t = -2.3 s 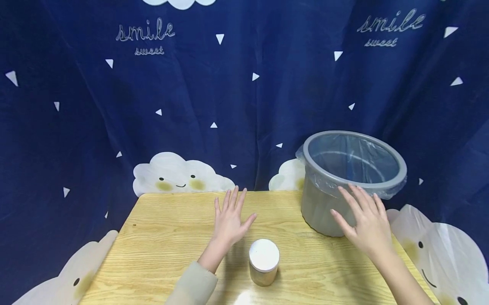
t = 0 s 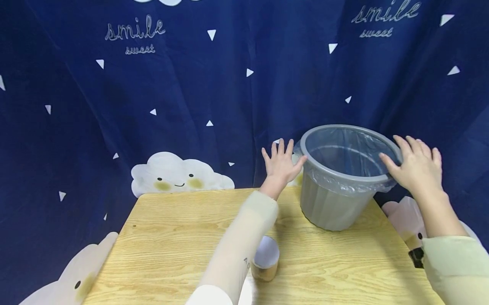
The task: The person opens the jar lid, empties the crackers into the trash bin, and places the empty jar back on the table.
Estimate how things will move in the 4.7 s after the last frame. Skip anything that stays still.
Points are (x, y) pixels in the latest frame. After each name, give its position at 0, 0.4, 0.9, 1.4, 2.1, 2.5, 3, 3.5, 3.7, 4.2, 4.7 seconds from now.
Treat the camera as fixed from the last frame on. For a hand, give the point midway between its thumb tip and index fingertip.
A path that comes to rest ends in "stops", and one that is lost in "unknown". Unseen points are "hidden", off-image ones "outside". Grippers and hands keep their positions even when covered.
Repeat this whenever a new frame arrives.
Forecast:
gray trash bin with plastic liner: (343, 175) (343, 175) (343, 175) (343, 175) (342, 174) (341, 174) (335, 174) (331, 174) (329, 175) (325, 175) (321, 176)
right hand: (390, 145) (392, 143) (392, 145) (393, 149) (394, 151) (392, 150) (385, 150) (379, 150) unknown

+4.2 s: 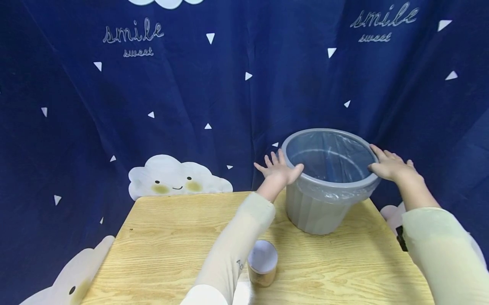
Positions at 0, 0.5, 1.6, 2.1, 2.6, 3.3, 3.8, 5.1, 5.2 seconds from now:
gray trash bin with plastic liner: (324, 179) (320, 180) (308, 181) (299, 181) (293, 181) (283, 181) (276, 181) (263, 182) (262, 182)

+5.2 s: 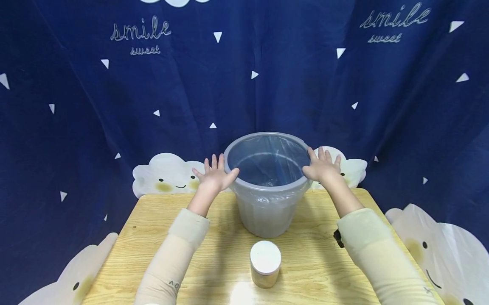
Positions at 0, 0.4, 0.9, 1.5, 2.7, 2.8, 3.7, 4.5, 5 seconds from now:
gray trash bin with plastic liner: (267, 182) (263, 182) (258, 181) stops

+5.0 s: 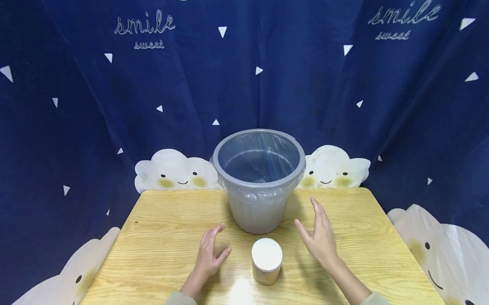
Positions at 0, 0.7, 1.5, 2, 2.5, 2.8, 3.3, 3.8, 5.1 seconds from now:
left hand: (228, 236) (241, 249) (255, 257) (261, 259) (263, 259) (265, 259) stops
right hand: (306, 210) (289, 223) (273, 240) (268, 249) (265, 254) stops

